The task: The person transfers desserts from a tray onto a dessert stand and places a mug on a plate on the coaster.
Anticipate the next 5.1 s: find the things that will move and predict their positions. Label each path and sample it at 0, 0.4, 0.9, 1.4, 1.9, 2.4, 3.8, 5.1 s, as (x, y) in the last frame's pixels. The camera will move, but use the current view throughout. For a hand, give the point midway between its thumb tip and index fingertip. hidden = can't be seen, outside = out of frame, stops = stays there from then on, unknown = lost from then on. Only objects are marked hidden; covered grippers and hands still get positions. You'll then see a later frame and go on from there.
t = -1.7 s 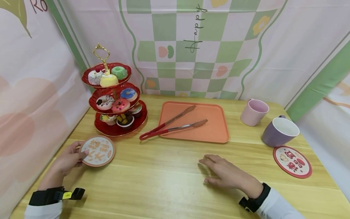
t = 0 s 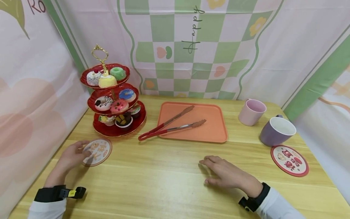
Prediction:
left hand: (95, 148) (104, 145) (117, 147) (126, 150) (134, 153) (141, 156) (152, 166) (152, 166)
right hand: (208, 173) (210, 169) (218, 159) (229, 152) (248, 145) (271, 141) (288, 130) (289, 130)

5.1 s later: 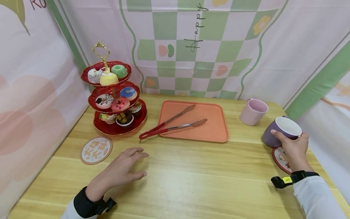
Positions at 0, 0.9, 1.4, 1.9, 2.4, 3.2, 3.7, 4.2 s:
purple mug with white interior: (282, 132) (273, 132) (260, 133) (246, 136) (232, 140) (211, 147) (201, 148) (194, 151)
left hand: (153, 165) (154, 165) (155, 164) (156, 163) (157, 161) (169, 148) (183, 146) (190, 145)
right hand: (292, 131) (283, 130) (270, 132) (256, 135) (239, 139) (218, 147) (208, 149) (201, 152)

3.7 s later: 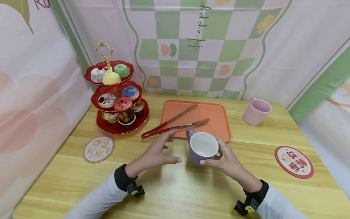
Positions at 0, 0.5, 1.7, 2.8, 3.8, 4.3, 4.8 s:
purple mug with white interior: (203, 148) (196, 151) (190, 153) (168, 145) (138, 139) (121, 137) (106, 138)
left hand: (185, 145) (192, 145) (188, 155) (168, 147) (136, 141) (119, 140) (104, 143)
right hand: (210, 149) (203, 152) (199, 153) (214, 149) (221, 161) stops

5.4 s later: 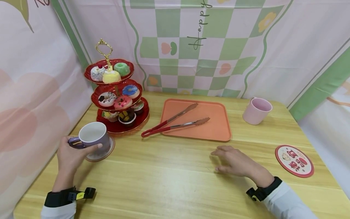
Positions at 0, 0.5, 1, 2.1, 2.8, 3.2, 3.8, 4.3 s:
left hand: (92, 142) (89, 142) (89, 143) (92, 134) (114, 134) (129, 135) (149, 139) (164, 146)
right hand: (220, 163) (219, 164) (218, 165) (220, 163) (226, 160) (231, 157) (237, 153) (249, 150)

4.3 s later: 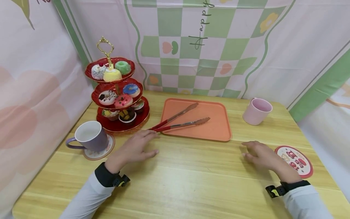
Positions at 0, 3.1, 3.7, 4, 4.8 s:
white coaster with red rim and lettering: (294, 161) (296, 161) (286, 153) (275, 151) (247, 147)
left hand: (165, 145) (176, 165) (175, 164) (175, 161) (172, 152)
right hand: (249, 150) (313, 150) (301, 144) (291, 143) (265, 140)

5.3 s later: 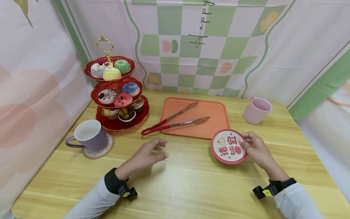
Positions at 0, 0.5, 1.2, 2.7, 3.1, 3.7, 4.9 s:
white coaster with red rim and lettering: (229, 147) (215, 147) (197, 149) (174, 151) (162, 153) (151, 151) (135, 150)
left hand: (173, 150) (180, 147) (189, 149) (171, 147) (160, 147) (149, 146) (132, 150)
right hand: (247, 139) (233, 142) (215, 144) (213, 149) (223, 151) (231, 153) (233, 153)

